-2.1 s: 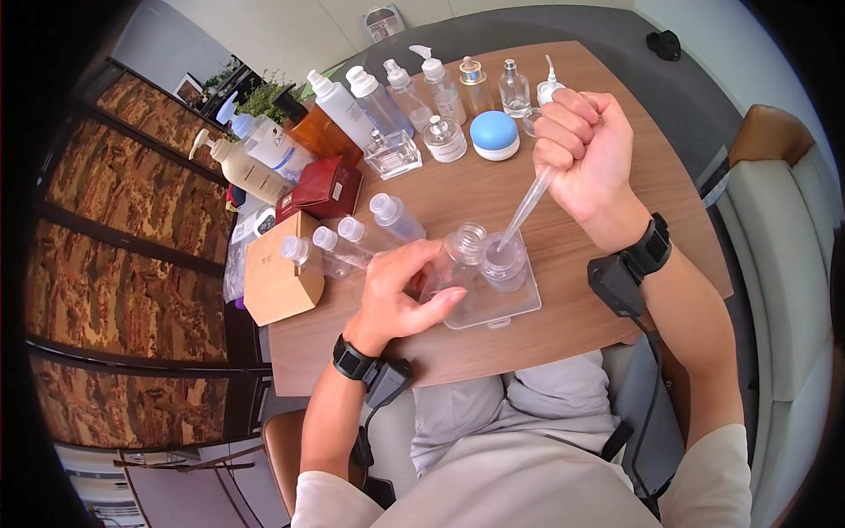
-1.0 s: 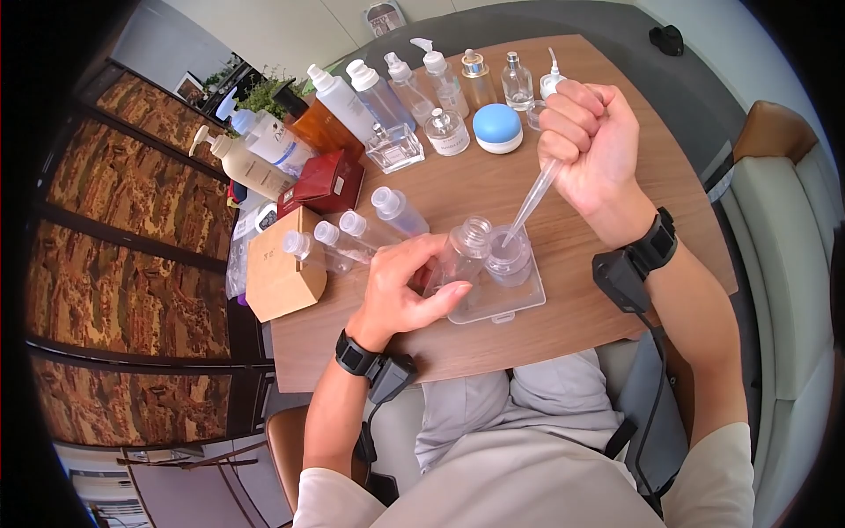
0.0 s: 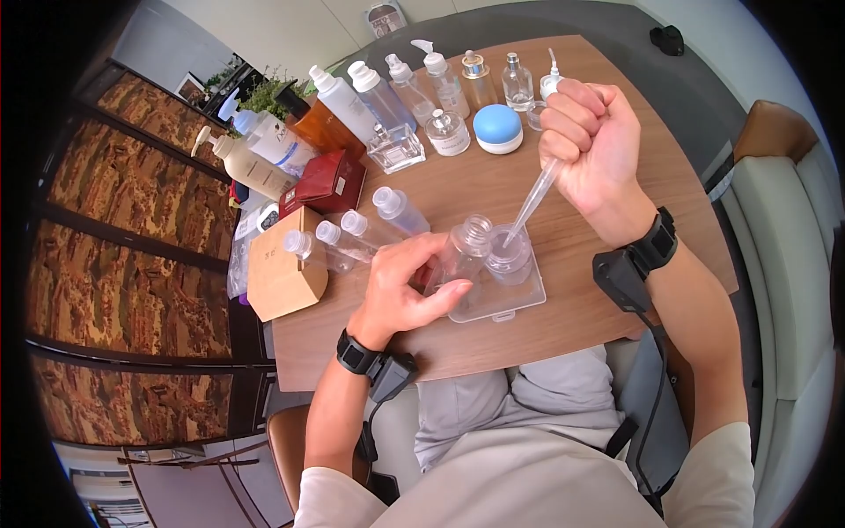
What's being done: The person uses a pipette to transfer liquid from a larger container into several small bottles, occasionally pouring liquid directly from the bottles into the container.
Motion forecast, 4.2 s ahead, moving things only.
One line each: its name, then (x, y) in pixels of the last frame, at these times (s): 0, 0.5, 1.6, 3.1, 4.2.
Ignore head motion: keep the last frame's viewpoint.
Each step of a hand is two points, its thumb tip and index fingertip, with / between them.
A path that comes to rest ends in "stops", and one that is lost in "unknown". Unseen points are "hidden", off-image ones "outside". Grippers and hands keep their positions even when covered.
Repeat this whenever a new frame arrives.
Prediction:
clear plastic pipette: (547, 180) (547, 178) (422, 170) (435, 184) (433, 181)
clear open bottle with threaded neck: (461, 255) (464, 259) (416, 276) (404, 281) (406, 277)
left hand: (465, 284)/(455, 249) (467, 289)/(455, 255) (413, 268)/(444, 255) (391, 262)/(441, 280) (391, 263)/(446, 273)

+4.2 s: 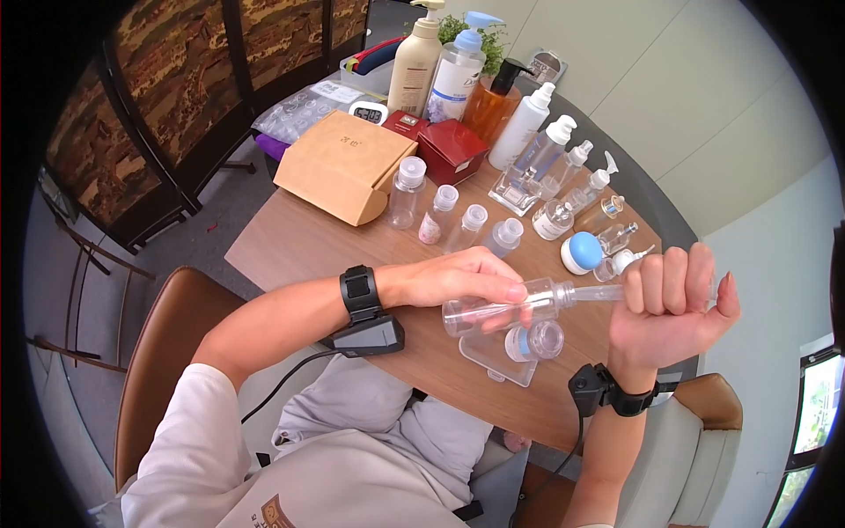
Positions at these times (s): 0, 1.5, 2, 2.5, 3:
clear plastic pipette: (610, 292) (586, 338) (564, 337) (625, 332) (620, 331)
right hand: (739, 274)/(692, 304) (697, 337)/(648, 355) (668, 325)/(623, 351) (653, 320)/(612, 348) (646, 315)/(607, 346)

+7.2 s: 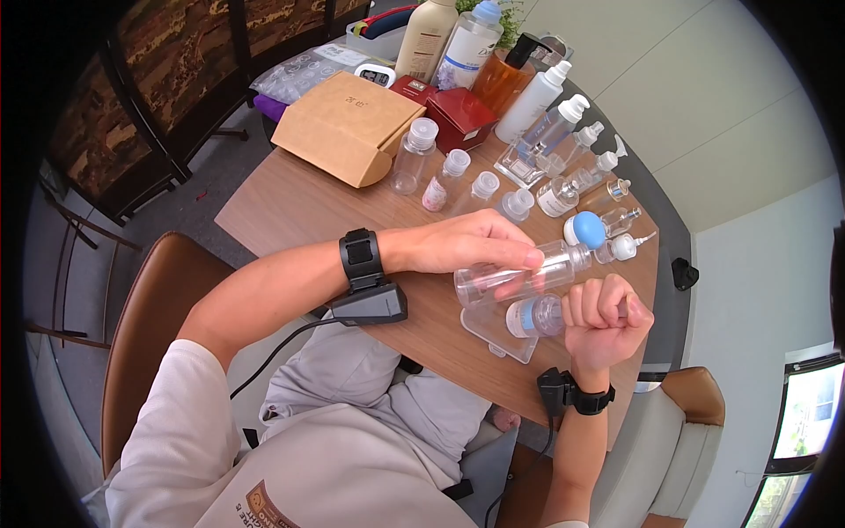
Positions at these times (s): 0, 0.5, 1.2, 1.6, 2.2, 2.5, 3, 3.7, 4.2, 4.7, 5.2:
clear plastic pipette: hidden hidden (622, 309) (610, 312) (595, 315) (587, 317) (612, 306) (604, 301) (605, 300) (604, 299) (619, 301)
clear open bottle with threaded neck: (519, 273) (519, 273) (519, 273) (519, 274) (519, 275) (520, 276) (521, 285) (525, 290) (527, 292) (525, 297) (515, 307)
left hand: (541, 257)/(535, 293) (541, 257)/(534, 294) (541, 257)/(534, 295) (540, 258)/(534, 292) (540, 260)/(534, 293) (539, 259)/(533, 296) (541, 279)/(531, 306) (541, 286)/(534, 306) (547, 289)/(531, 304) (544, 294)/(531, 306) (527, 309)/(527, 317)

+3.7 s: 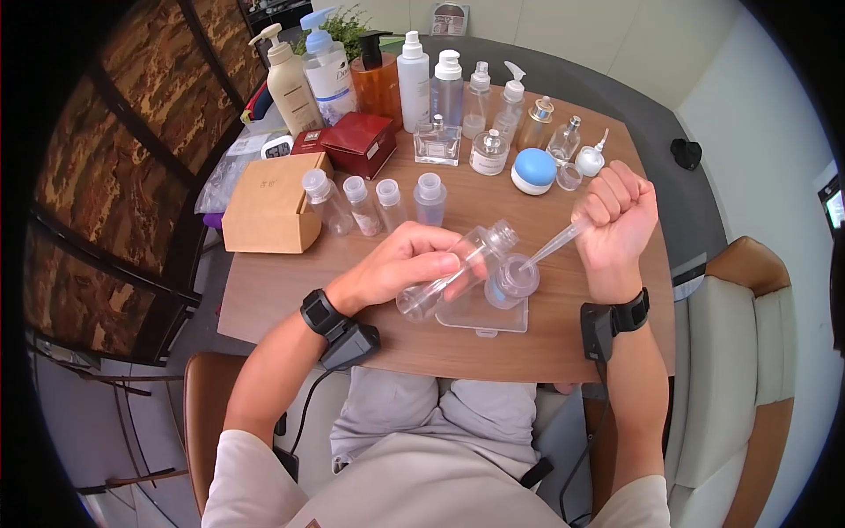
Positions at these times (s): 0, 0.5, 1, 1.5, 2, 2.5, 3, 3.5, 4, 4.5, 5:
clear plastic pipette: (572, 232) (571, 231) (570, 230) (586, 224) (576, 228) (577, 226) (574, 224) (568, 219) (558, 221) stops
clear open bottle with threaded neck: (456, 272) (457, 273) (460, 278) (465, 289) (467, 287) stops
left hand: (461, 262)/(480, 280) (461, 264)/(481, 277) (463, 269)/(482, 280) (473, 286)/(487, 291) (475, 283)/(484, 291) (473, 283)/(486, 290) (474, 282)/(483, 290) (475, 277)/(482, 288) (472, 274)/(486, 287) (473, 268)/(487, 287) (472, 267)/(486, 287)
right hand: (630, 175)/(634, 202) (630, 176)/(632, 202) (628, 176)/(631, 200) (650, 175)/(652, 200) (649, 176)/(649, 206) (654, 175)/(649, 207) (655, 172)/(648, 204) (661, 172)/(643, 196) (657, 172)/(634, 194) (657, 178)/(624, 198) (658, 177)/(624, 198)

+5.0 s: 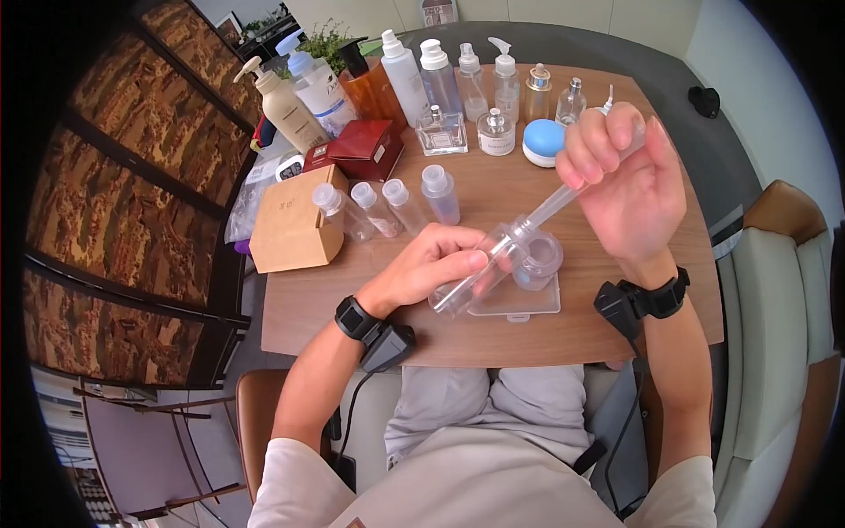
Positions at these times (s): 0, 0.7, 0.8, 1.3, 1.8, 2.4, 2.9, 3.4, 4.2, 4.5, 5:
clear plastic pipette: (565, 194) (597, 157) (601, 152) (612, 176) (566, 214) (572, 231) stops
clear open bottle with threaded neck: (482, 268) (481, 258) (483, 256) (480, 248) (479, 239) (478, 247) (453, 231) (483, 159) (481, 188) stops
left hand: (485, 253)/(507, 271) (481, 248)/(504, 255) (482, 249)/(505, 255) (477, 244)/(502, 241) (473, 243)/(493, 224) (477, 268)/(489, 229) (460, 240)/(468, 178) (479, 186)/(468, 117) (472, 209)/(483, 158) (471, 208)/(484, 160) (474, 217)/(488, 161)
right hand: (661, 121)/(627, 151) (689, 104)/(633, 79) (691, 102)/(639, 76) (689, 104)/(642, 86) (609, 164)/(555, 184) (580, 119)/(564, 151) (560, 133)/(560, 164) (555, 132)/(556, 162) stops

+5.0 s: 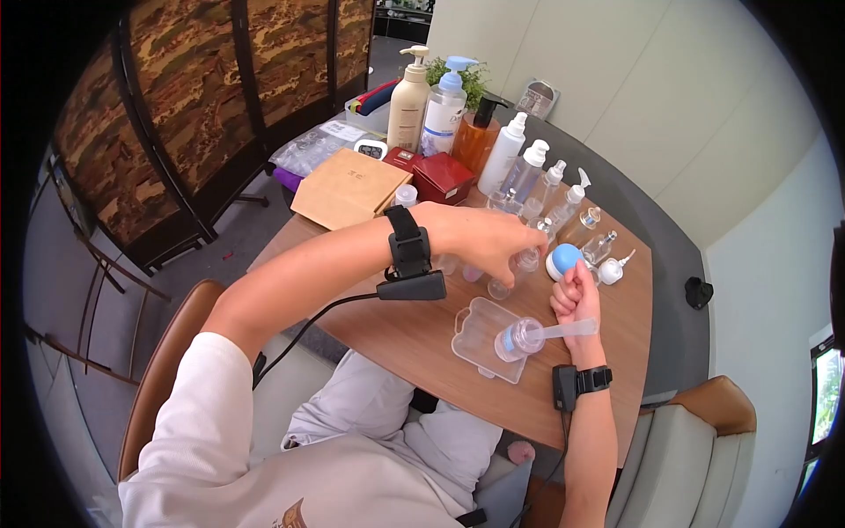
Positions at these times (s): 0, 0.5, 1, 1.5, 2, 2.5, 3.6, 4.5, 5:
frosted bottle with pink and blue print: (473, 271) (473, 271) (485, 256) (433, 300) (457, 330) (461, 312) (464, 326) (465, 325) (475, 333)
left hand: (507, 285)/(535, 255) (493, 253)/(512, 217) (487, 261)/(505, 242) (440, 307)/(478, 282) (468, 341)/(493, 323) (478, 299)/(497, 314) (471, 327)/(498, 320) (472, 328)/(498, 320) (470, 341)/(498, 326)

